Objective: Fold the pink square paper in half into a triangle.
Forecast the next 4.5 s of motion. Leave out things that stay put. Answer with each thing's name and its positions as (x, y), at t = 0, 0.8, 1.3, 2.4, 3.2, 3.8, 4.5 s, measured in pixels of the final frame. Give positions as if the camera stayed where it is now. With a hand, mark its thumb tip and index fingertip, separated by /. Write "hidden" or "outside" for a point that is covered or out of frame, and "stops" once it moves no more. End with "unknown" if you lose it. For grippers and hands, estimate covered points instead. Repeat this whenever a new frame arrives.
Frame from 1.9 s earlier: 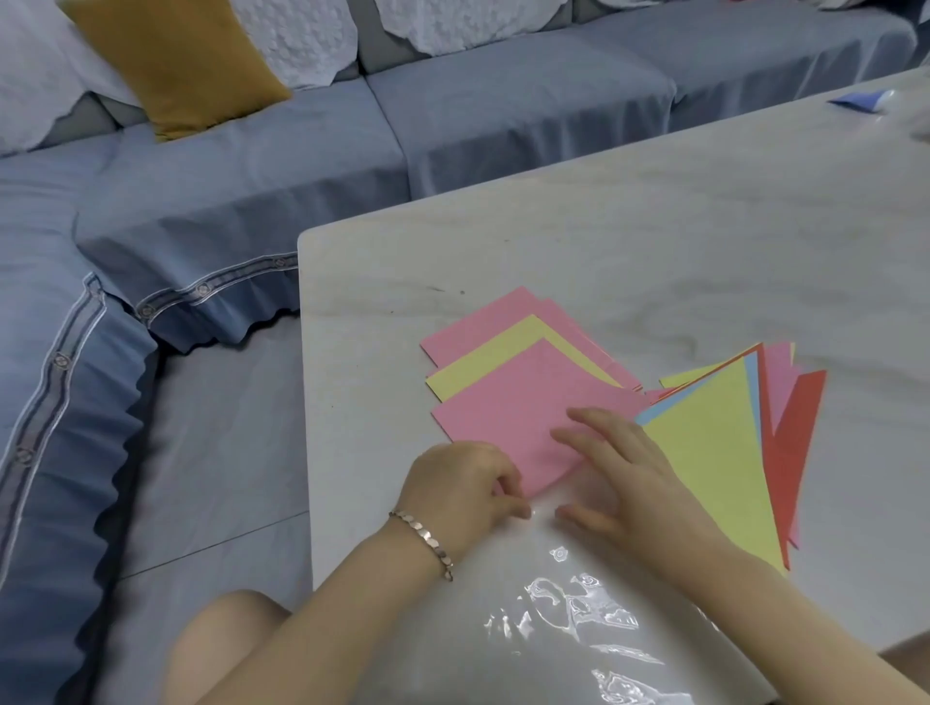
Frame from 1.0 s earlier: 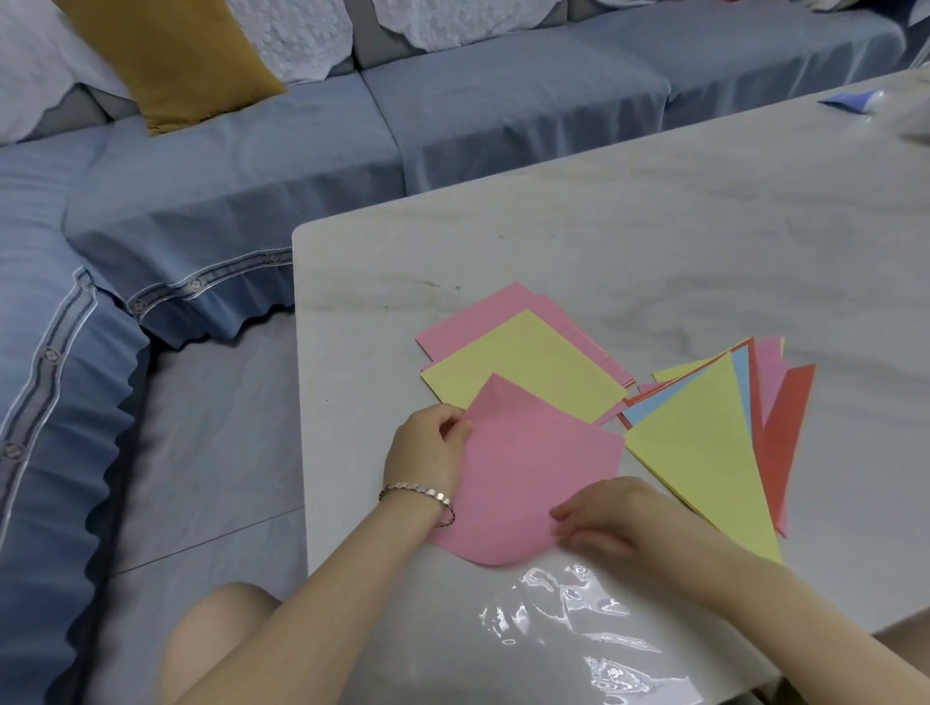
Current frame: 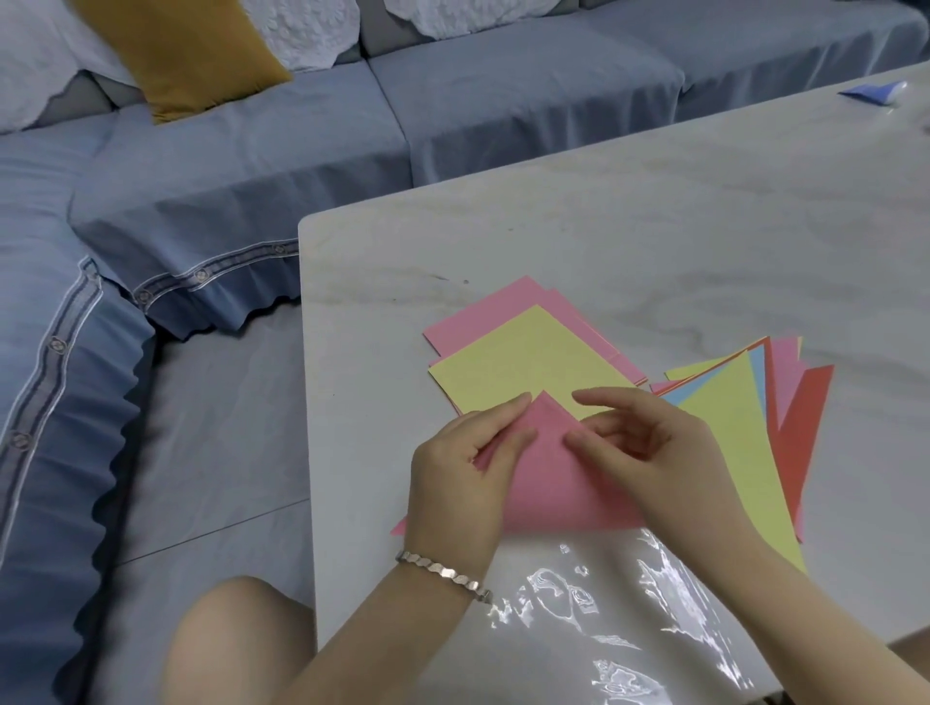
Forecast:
pink square paper: (546, 477) (541, 494) (547, 498) (543, 487) (545, 497) (545, 486) (717, 438)
left hand: (533, 427)/(547, 395) (531, 423)/(542, 407) (534, 432)/(534, 411) (485, 466)/(493, 469) (483, 469)/(492, 471) (481, 467)/(488, 466) (532, 469)/(515, 404)
right hand: (562, 434)/(566, 407) (554, 433)/(548, 430) (557, 437)/(551, 435) (580, 478)/(587, 479) (563, 498)/(584, 379) (555, 635)/(588, 470) (725, 459)/(726, 418)

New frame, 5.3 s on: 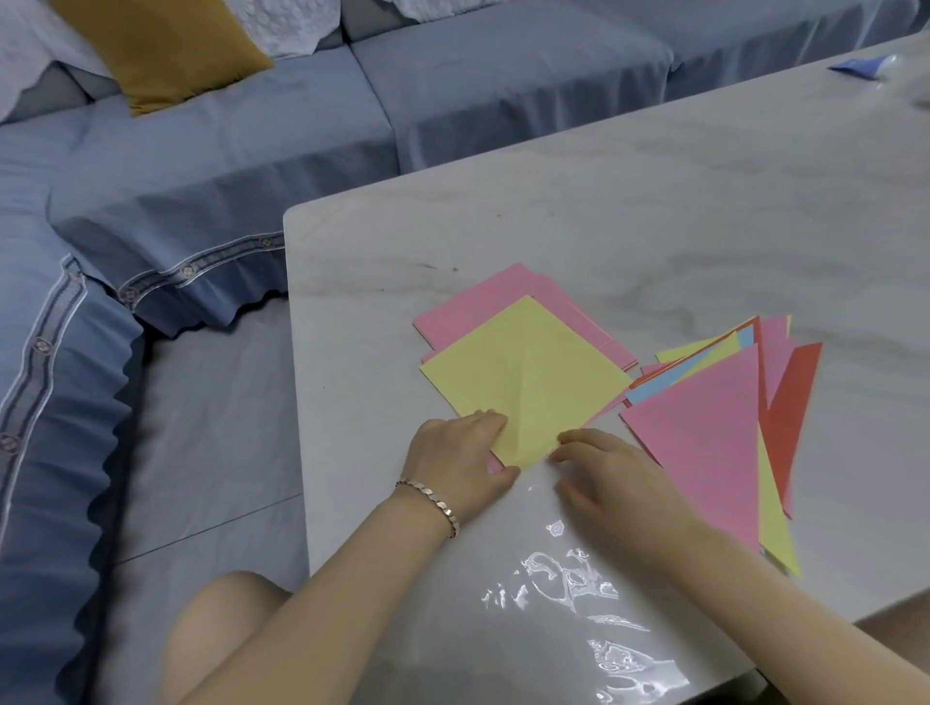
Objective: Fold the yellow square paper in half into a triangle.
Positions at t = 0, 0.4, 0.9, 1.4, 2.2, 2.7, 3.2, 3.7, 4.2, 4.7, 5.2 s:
yellow square paper: (526, 378) (510, 380) (517, 377) (504, 417) (490, 418) (482, 433) (499, 481) (501, 468) (539, 474) (550, 502) (562, 514)
left hand: (517, 450)/(505, 415) (475, 456)/(489, 455) (522, 453)/(517, 406) (527, 515)/(503, 470) (537, 526)/(512, 467) (451, 447)/(429, 418) (476, 425)/(423, 388) (456, 402)/(457, 392) (519, 429)/(542, 437) (554, 458)/(559, 427) (555, 466)/(551, 406)
right hand: (561, 468)/(538, 441) (574, 495)/(546, 435) (549, 465)/(535, 445) (548, 527)/(533, 484) (528, 494)/(524, 448) (533, 472)/(519, 471) (538, 562)/(534, 573) (534, 533)/(525, 526) (557, 441)/(557, 442) (553, 449)/(561, 427) (557, 443)/(558, 462)

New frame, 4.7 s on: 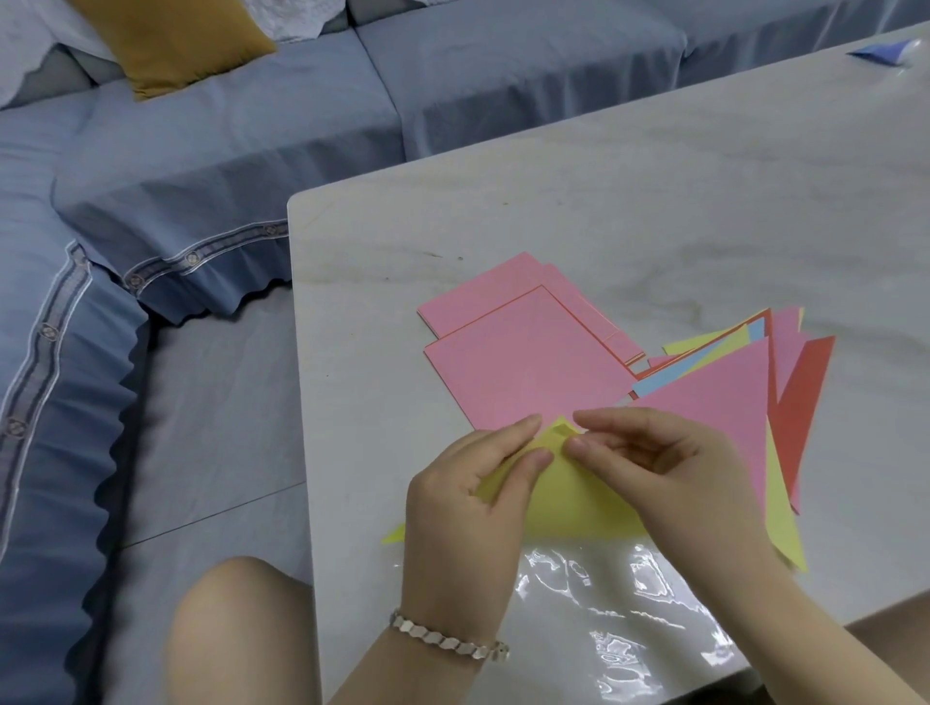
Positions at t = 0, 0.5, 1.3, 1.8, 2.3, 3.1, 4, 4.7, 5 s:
yellow square paper: (557, 494) (572, 503) (558, 523) (526, 512) (503, 446) (498, 449) (496, 438) (732, 416) (751, 412)
left hand: (559, 450)/(565, 418) (560, 457)/(557, 397) (544, 453)/(550, 428) (511, 421)/(510, 418) (460, 395)/(462, 394) (456, 401)/(456, 398) (438, 384)/(437, 383) (536, 442)/(515, 384) (523, 433)/(513, 402)
right hand: (558, 440)/(567, 418) (563, 434)/(563, 454) (559, 461)/(553, 445) (553, 406)/(538, 399) (527, 512)/(518, 517) (540, 432)/(605, 364) (483, 482)/(506, 410) (731, 432)/(751, 392) (593, 457)/(576, 417)

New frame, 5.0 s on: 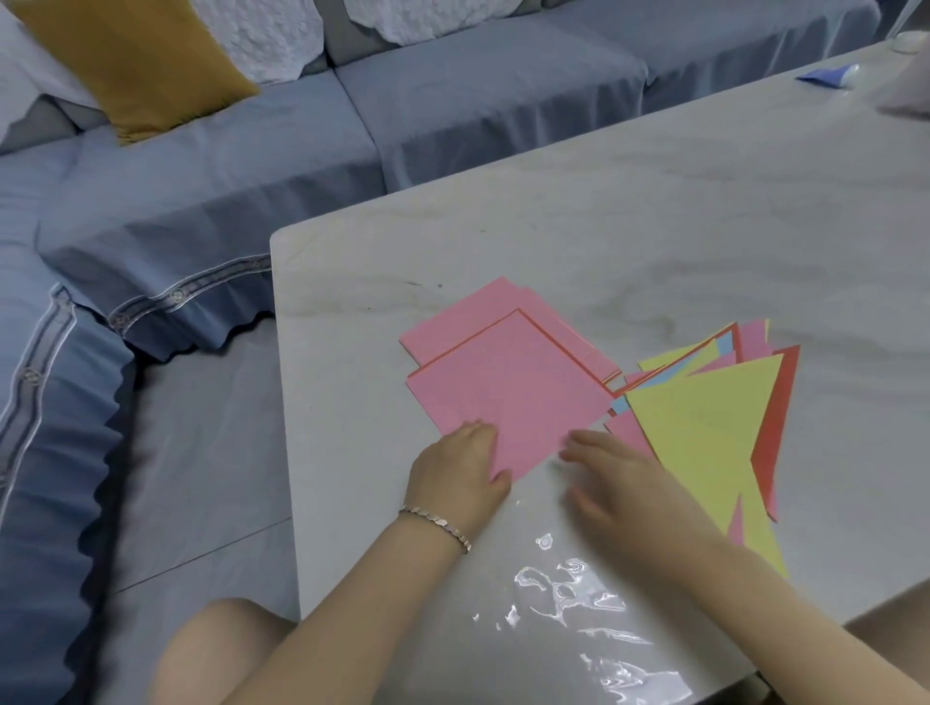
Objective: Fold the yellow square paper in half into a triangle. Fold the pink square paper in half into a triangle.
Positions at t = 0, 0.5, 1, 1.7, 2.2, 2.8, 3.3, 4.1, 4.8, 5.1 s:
pink square paper: (510, 392) (507, 399) (513, 396) (489, 437) (504, 464) (493, 474) (505, 504) (517, 505) (516, 507) (522, 516)
left hand: (506, 455)/(495, 425) (453, 439)/(429, 418) (465, 411)/(444, 403) (448, 459)/(431, 443) (446, 427)/(451, 427) (446, 446)/(463, 443) (514, 431)/(526, 406) (507, 432)/(521, 403) (497, 443)/(514, 405) (506, 440)/(517, 408)
right hand: (574, 475)/(557, 437) (527, 511)/(527, 470) (523, 513)/(521, 470) (523, 489)/(513, 490) (540, 528)/(530, 532) (542, 430)/(545, 446) (538, 430)/(545, 420) (541, 439)/(536, 426) (537, 441)/(530, 438) (537, 450)/(536, 451)

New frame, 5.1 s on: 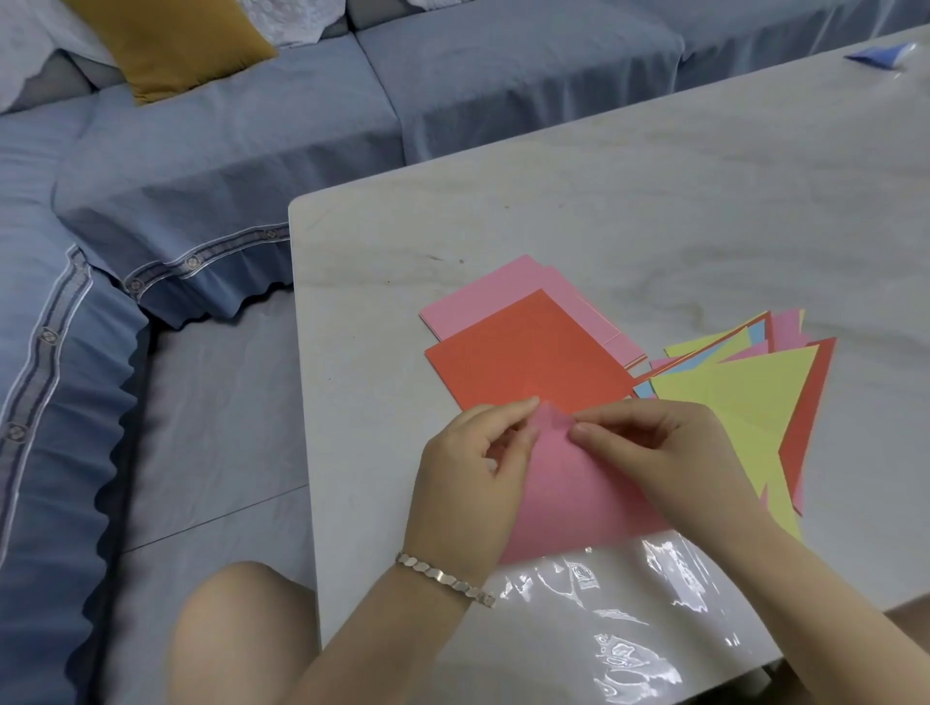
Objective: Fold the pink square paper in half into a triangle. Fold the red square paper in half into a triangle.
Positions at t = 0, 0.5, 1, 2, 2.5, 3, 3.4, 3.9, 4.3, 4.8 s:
pink square paper: (564, 494) (567, 469) (534, 460) (533, 463) (534, 459) (672, 379) (736, 396) stops
red square paper: (527, 356) (527, 356) (527, 356) (527, 356) (527, 356) (527, 356) (558, 370) (567, 358) (532, 439) (539, 406)
left hand: (534, 419)/(547, 387) (498, 428)/(508, 428) (466, 450)/(475, 452) (464, 453)/(471, 456) (463, 454)/(472, 455) (487, 386)/(461, 375) (490, 379)/(438, 370) (498, 372)/(490, 384) (446, 434)/(434, 419) (456, 405)/(462, 402)
right hand: (565, 430)/(567, 430) (572, 399)/(558, 393) (559, 473)/(572, 500) (556, 464)/(563, 374) (579, 597)/(569, 433) (683, 392)/(666, 364) (580, 438)/(567, 388) (534, 495)/(538, 428) (544, 498)/(532, 500) (580, 429)/(578, 454)

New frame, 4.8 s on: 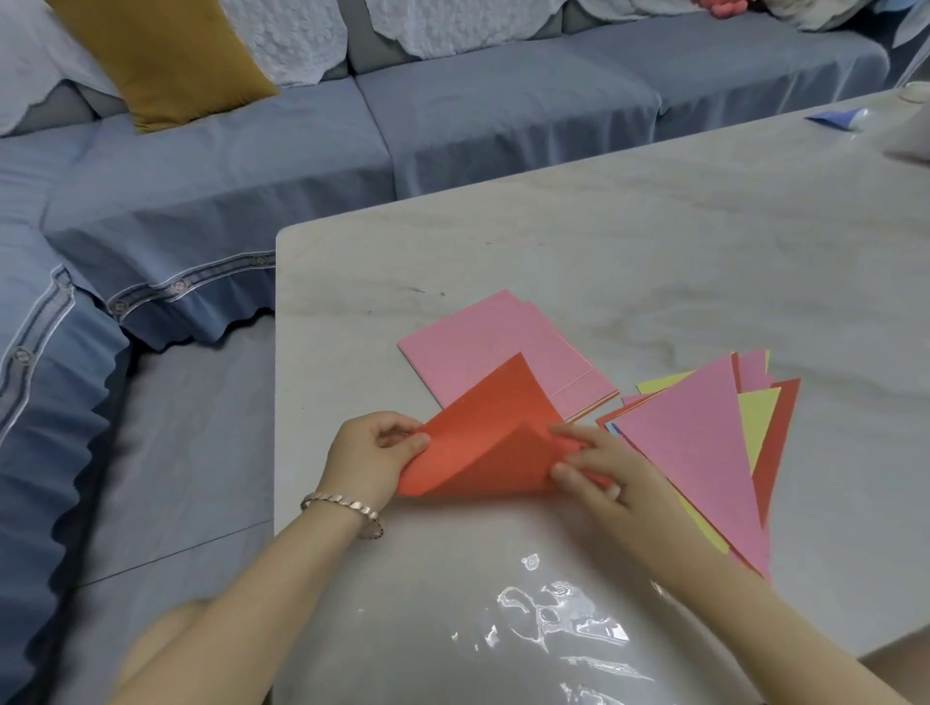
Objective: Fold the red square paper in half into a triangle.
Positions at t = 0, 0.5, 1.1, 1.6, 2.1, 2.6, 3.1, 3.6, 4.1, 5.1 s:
red square paper: (490, 443) (489, 474) (470, 511) (475, 521) (479, 518) (485, 522) (519, 532) (484, 475) (488, 490) (494, 492)
left hand: (427, 437)/(431, 435) (422, 465)/(433, 464) (477, 459)/(484, 419) (483, 465)/(489, 426) (483, 465)/(497, 426) (484, 466)/(494, 433) (464, 474)/(473, 472) (427, 480)/(437, 479) stops
right hand: (545, 464)/(542, 490) (535, 457)/(531, 473) (521, 465)/(525, 415) (521, 464)/(518, 449) (529, 459)/(513, 445) (528, 461)/(514, 451) (490, 438)/(478, 446) (520, 492)/(534, 527) (504, 398)/(502, 376) (548, 616)/(528, 460)

